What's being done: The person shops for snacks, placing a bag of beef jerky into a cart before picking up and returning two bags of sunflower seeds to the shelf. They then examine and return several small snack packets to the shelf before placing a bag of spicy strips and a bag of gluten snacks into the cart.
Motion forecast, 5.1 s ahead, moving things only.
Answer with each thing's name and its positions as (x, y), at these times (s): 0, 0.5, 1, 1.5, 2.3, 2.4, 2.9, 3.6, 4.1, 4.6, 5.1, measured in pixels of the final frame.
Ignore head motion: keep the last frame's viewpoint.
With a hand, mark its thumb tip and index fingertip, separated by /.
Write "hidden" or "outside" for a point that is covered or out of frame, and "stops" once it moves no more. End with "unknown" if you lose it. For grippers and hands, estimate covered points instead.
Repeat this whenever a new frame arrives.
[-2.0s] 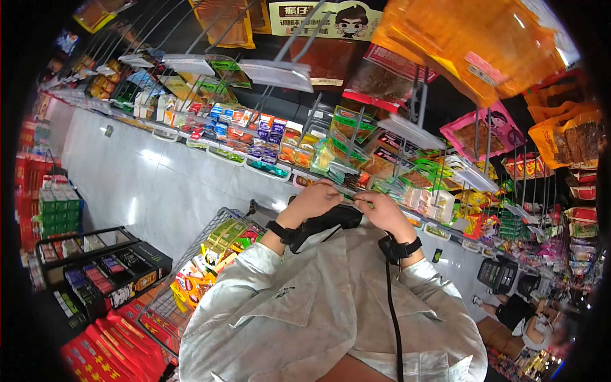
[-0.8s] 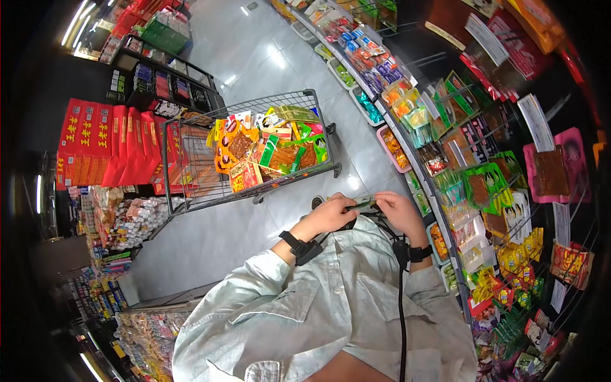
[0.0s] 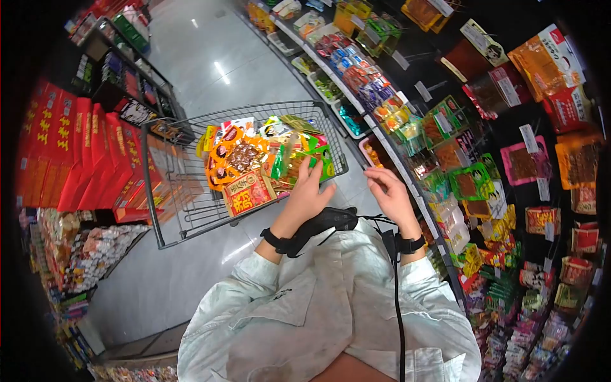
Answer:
green-edged clear packet of spicy strips: (289, 159) (277, 139) stops
left hand: (335, 187)/(321, 162) (374, 225)/(376, 214) (405, 231)/(405, 221) (427, 245)/(425, 238) (453, 214)/(453, 208) (456, 196)/(457, 190) (468, 143)/(466, 131) (463, 141)/(462, 133) (459, 143)/(458, 134) (462, 150)/(461, 146) (468, 147)/(457, 149)
right hand: (371, 183)/(367, 173) (401, 224)/(398, 216) (430, 225)/(428, 218) (443, 248)/(444, 241) (452, 229)/(452, 224) (454, 214)/(455, 209) (470, 169)/(478, 168) (467, 167)/(471, 165) (470, 166)/(476, 165) (471, 163)/(472, 161) (472, 166)/(468, 168)

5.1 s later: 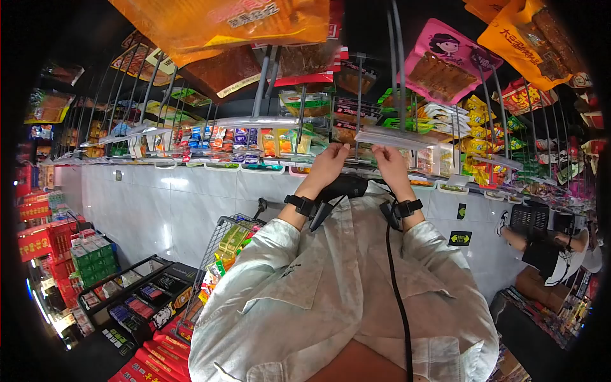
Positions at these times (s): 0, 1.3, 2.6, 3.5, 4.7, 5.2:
clear snack bag with black and pink header: (360, 155) (350, 214) (283, 306) (239, 304) stops
left hand: (346, 146)/(341, 149) (359, 237)/(358, 226) (288, 351)/(272, 347) (242, 342)/(231, 341) (305, 350)/(303, 340) (370, 337)/(369, 327)
right hand: (376, 149)/(375, 150) (364, 232)/(360, 229) (293, 346)/(289, 341) (233, 327)/(225, 321) (321, 344)/(319, 338) (375, 323)/(373, 316)

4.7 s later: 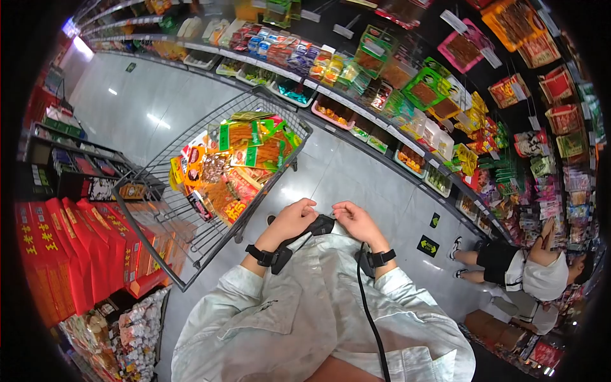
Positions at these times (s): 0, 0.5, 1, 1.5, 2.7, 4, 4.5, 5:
clear snack bag with black and pink header: hidden hidden hidden hidden (409, 63) (404, 67) (408, 72) (399, 84)
left hand: (316, 214)/(314, 206) (394, 220)/(392, 212) (416, 209)/(411, 202) (402, 152)/(398, 146) (398, 61)/(396, 60) (401, 61)/(397, 58) (407, 58)/(399, 65) (393, 76)/(391, 82)
right hand: (338, 215)/(334, 208) (399, 209)/(395, 203) (415, 209)/(412, 205) (403, 159)/(400, 155) (422, 73)/(424, 71) (417, 72)/(417, 71) (418, 72)/(416, 72) (410, 82)/(410, 82)

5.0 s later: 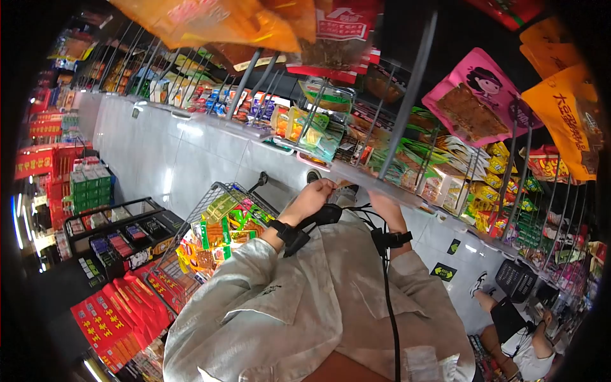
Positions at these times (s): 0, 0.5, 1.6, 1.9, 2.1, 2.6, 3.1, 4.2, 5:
clear snack bag with black and pink header: (347, 189) (334, 211) (330, 273) (322, 263) (301, 254) (242, 240) (257, 232) stops
left hand: (331, 186)/(335, 187) (312, 226)/(313, 221) (304, 303)/(304, 299) (296, 302)/(296, 298) (269, 299)/(269, 294) (217, 291)/(213, 280) (254, 293)/(256, 286) (339, 311)/(340, 302) (328, 232)/(332, 217)
right hand: (366, 183)/(367, 179) (337, 220)/(337, 216) (325, 293)/(323, 290) (313, 295)/(311, 292) (277, 290)/(274, 287) (223, 290)/(219, 283) (281, 304)/(282, 296) (370, 298)/(371, 291) (369, 237)/(368, 229)

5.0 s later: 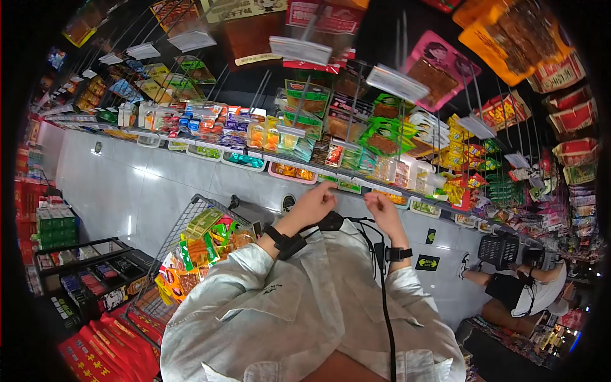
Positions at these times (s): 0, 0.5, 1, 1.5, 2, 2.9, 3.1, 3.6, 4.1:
clear snack bag with black and pink header: hidden (346, 123) (349, 132) (355, 139) (350, 149) (349, 193) (359, 201) (358, 203) (337, 240)
left hand: (333, 201)/(334, 188) (337, 138)/(334, 127) (342, 123)/(344, 118) (353, 126)/(345, 127) (349, 128)/(337, 146) (344, 184)/(334, 187) (350, 192)/(341, 192) (354, 210)/(351, 204) (336, 277)/(319, 259)
right hand: (369, 204)/(366, 198) (371, 140)/(368, 139) (361, 135)/(360, 129) (369, 141)/(365, 135) (371, 152)/(364, 147) (358, 196)/(358, 194) (360, 209)/(361, 206) (368, 222)/(368, 210) (370, 255)/(365, 253)

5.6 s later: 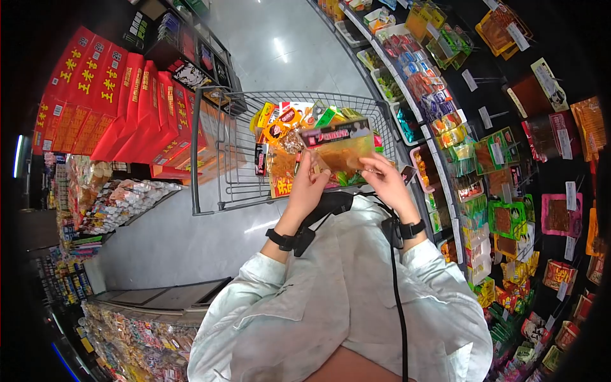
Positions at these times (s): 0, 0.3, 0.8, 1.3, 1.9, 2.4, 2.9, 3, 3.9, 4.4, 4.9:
clear snack bag with black and pink header: (340, 150) (346, 155) (372, 158) stops
bright green snack bag with cartoon face: (506, 219) (506, 219) (506, 219) (506, 219) (506, 219) (506, 219) (506, 219) (506, 219) (509, 218) (502, 228) (488, 240)
left hand: (327, 171)/(310, 149) (328, 169)/(319, 149) (350, 214)/(355, 209) (372, 256)/(376, 252) (426, 288)/(428, 283) (453, 291)/(453, 286) (490, 248)/(492, 241) (497, 240)/(500, 231) (525, 224)/(519, 212) (522, 223)/(511, 219) (502, 234)/(498, 231)
right hand: (366, 174)/(365, 161) (366, 164)/(364, 150) (373, 215)/(374, 206) (389, 267)/(390, 259) (449, 287)/(450, 280) (463, 288)/(463, 282) (500, 260)/(502, 256) (508, 252)/(511, 248) (518, 230)/(516, 232) (519, 232)/(514, 231) (502, 246)/(504, 241)

